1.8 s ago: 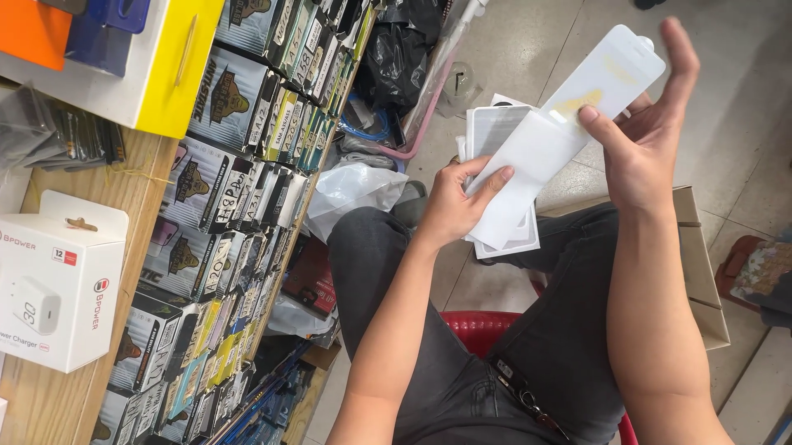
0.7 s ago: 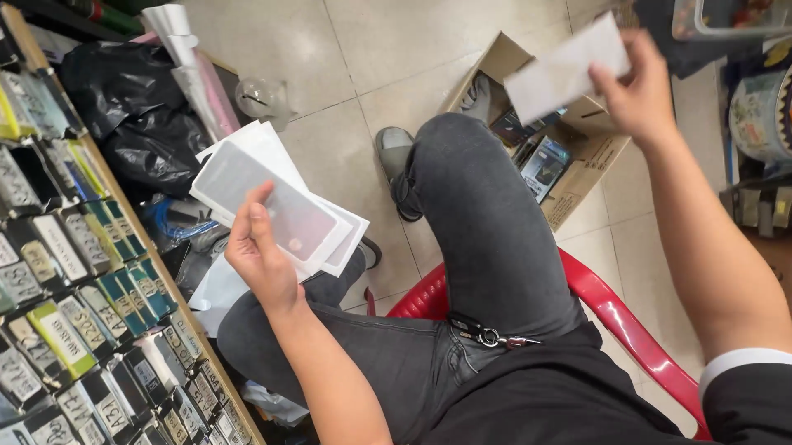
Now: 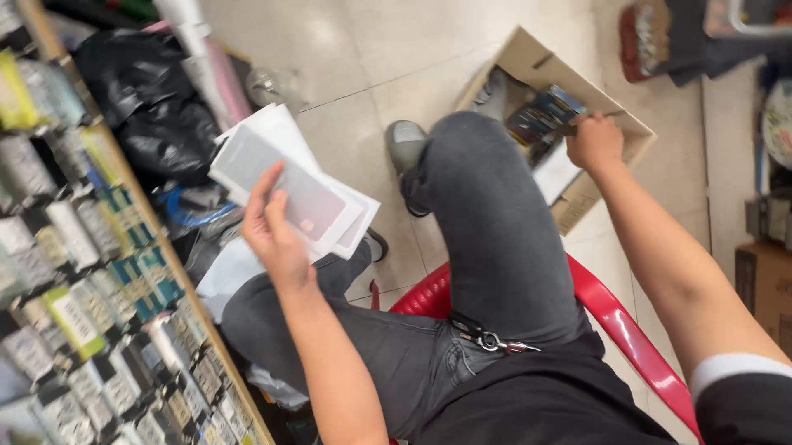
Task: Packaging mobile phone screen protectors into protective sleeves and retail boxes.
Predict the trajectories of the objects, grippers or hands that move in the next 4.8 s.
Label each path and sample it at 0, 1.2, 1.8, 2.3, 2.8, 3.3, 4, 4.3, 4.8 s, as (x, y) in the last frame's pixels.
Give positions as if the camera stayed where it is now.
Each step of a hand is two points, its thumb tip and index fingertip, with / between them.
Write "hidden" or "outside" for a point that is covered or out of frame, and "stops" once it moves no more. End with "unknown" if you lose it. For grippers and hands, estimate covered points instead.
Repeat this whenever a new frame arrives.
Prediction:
stack of sleeved screen protectors: (292, 188) (188, 244) (191, 230) (202, 229) (197, 215) (217, 224) (217, 232) (264, 248) (271, 239)
white protective sleeve: hidden (253, 193) (258, 147) (253, 183) (246, 148) (227, 199) (263, 142) (249, 191) (277, 210)
left hand: (277, 192)/(275, 167) (182, 242)/(139, 233) (168, 256)/(119, 251) (177, 254)/(121, 249) (179, 247)/(150, 232) (206, 236)/(186, 210) (199, 237)/(148, 224) (227, 218)/(265, 207) (269, 211)/(293, 227)
right hand: (570, 139)/(573, 122) (225, 177)/(235, 166) (233, 141)/(234, 127) (229, 175)/(230, 160) (217, 140)/(219, 128) (212, 176)/(212, 168) (249, 120)/(239, 82) (237, 163)/(203, 113) (236, 143)/(238, 143)

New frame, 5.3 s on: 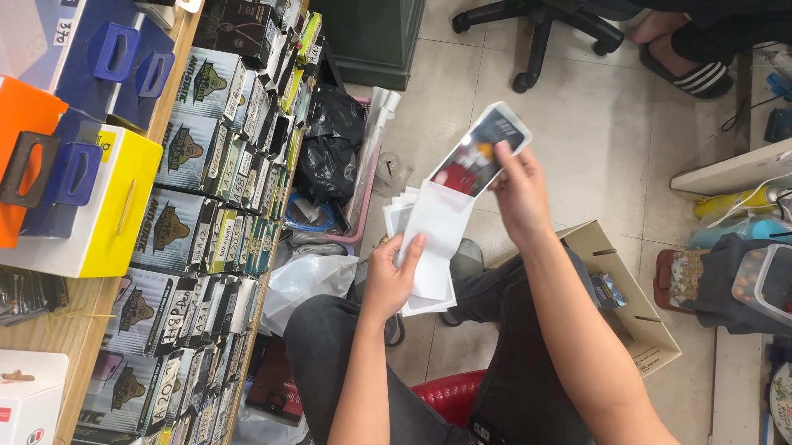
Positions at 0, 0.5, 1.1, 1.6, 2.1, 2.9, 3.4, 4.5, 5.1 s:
black and red cartoon screen protector: (480, 156) (440, 194) (413, 183) (437, 190) (435, 191) (435, 192) (423, 185) (413, 178) (418, 185)
white protective sleeve: (433, 237) (429, 255) (413, 250) (426, 256) (425, 257) (426, 255) (420, 257) (415, 249) (416, 250)
left hand: (422, 235)/(426, 252) (417, 230)/(428, 245) (392, 222)/(409, 237) (407, 229)/(420, 238) (406, 231)/(417, 246) (407, 225)/(420, 238) (397, 221)/(410, 237) (392, 228)/(401, 245) (393, 227)/(401, 244)
right hand: (495, 143)/(490, 148) (450, 172)/(448, 166) (425, 238)/(397, 218) (451, 186)/(446, 144) (438, 201)/(418, 177) (445, 188)/(434, 154) (422, 237)/(395, 214) (446, 184)/(427, 168) (430, 218)/(405, 200)

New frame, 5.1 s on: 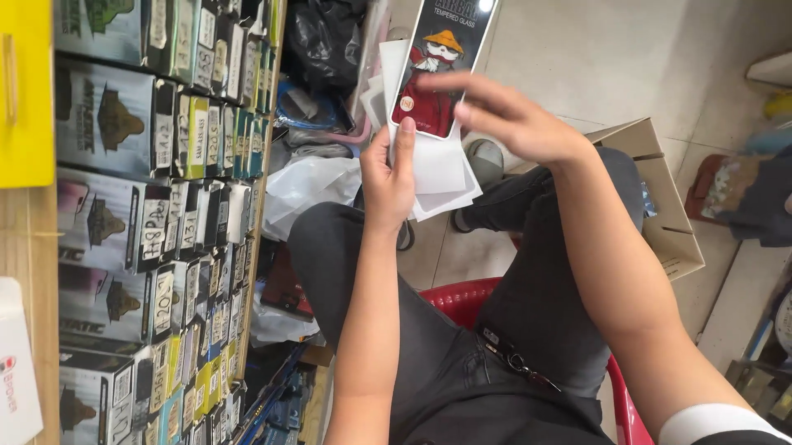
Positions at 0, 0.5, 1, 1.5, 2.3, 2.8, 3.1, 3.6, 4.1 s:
black and red cartoon screen protector: (443, 62) (446, 63) (463, 67) (457, 60) (417, 46) (453, 63) (437, 56) (462, 68) (450, 61)
left hand: (406, 124)/(417, 147) (408, 127)/(424, 146) (424, 130)/(439, 146) (419, 127)/(432, 143) (389, 116)/(411, 123) (418, 127)/(434, 141) (406, 125)/(417, 139) (421, 132)/(420, 162) (412, 119)/(432, 135)
right hand: (458, 111)/(423, 86) (443, 141)/(409, 97) (467, 75)/(466, 2) (458, 97)/(437, 48) (443, 146)/(416, 132) (476, 62)/outside (443, 152)/(409, 100) (484, 51)/outside (440, 147)/(406, 110)

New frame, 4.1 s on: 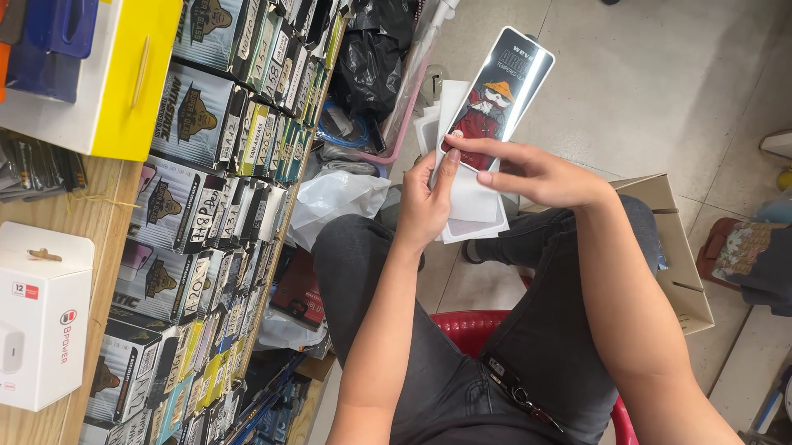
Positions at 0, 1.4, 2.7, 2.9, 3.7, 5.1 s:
stack of sleeved screen protectors: (460, 180) (454, 176) (462, 182) (467, 187) (465, 181) (464, 144)
black and red cartoon screen protector: (496, 100) (484, 94) (500, 103) (504, 106) (525, 115) (562, 78)
white protective sleeve: (471, 189) (466, 182) (473, 191) (476, 194) (487, 195) (485, 211)
left hand: (455, 147)/(470, 163) (444, 151)/(450, 172) (461, 152)/(467, 172) (463, 156)/(463, 180) (465, 157)/(480, 160) (479, 154)/(484, 168)
right hand: (479, 174)/(450, 138) (495, 144)/(478, 94) (506, 121)/(491, 80) (535, 87)/(575, 25) (529, 104)/(529, 78) (582, 69)/(586, 45)

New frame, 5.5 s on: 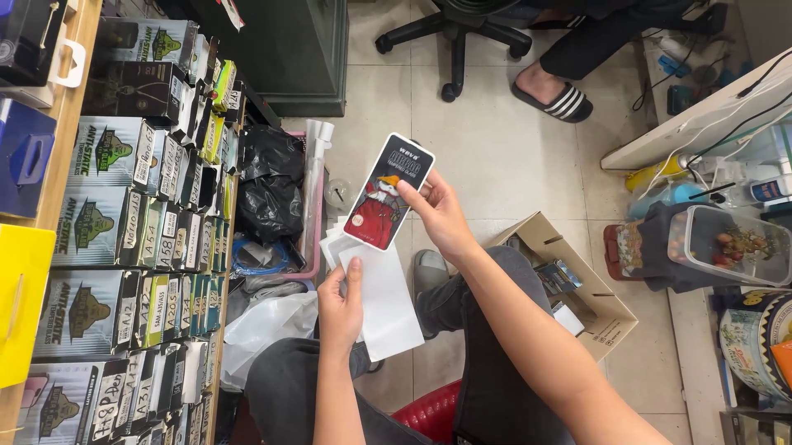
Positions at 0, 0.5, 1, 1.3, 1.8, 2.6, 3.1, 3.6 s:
black and red cartoon screen protector: (389, 193) (397, 181) (393, 177) (409, 167) (386, 189) (375, 219) (370, 237) (369, 246)
left hand: (357, 263)/(370, 277) (356, 263)/(370, 272) (353, 265)/(367, 262) (354, 267)/(368, 262) (349, 267)/(364, 255) (360, 264)/(373, 277) (361, 260)/(377, 273) (353, 259)/(362, 282)
right hand: (395, 185)/(393, 166) (399, 176)/(398, 164) (402, 176)/(401, 159) (418, 167)/(418, 146) (392, 187)/(390, 172) (376, 210)/(380, 192) (372, 235)/(367, 177) (371, 237)/(360, 192)

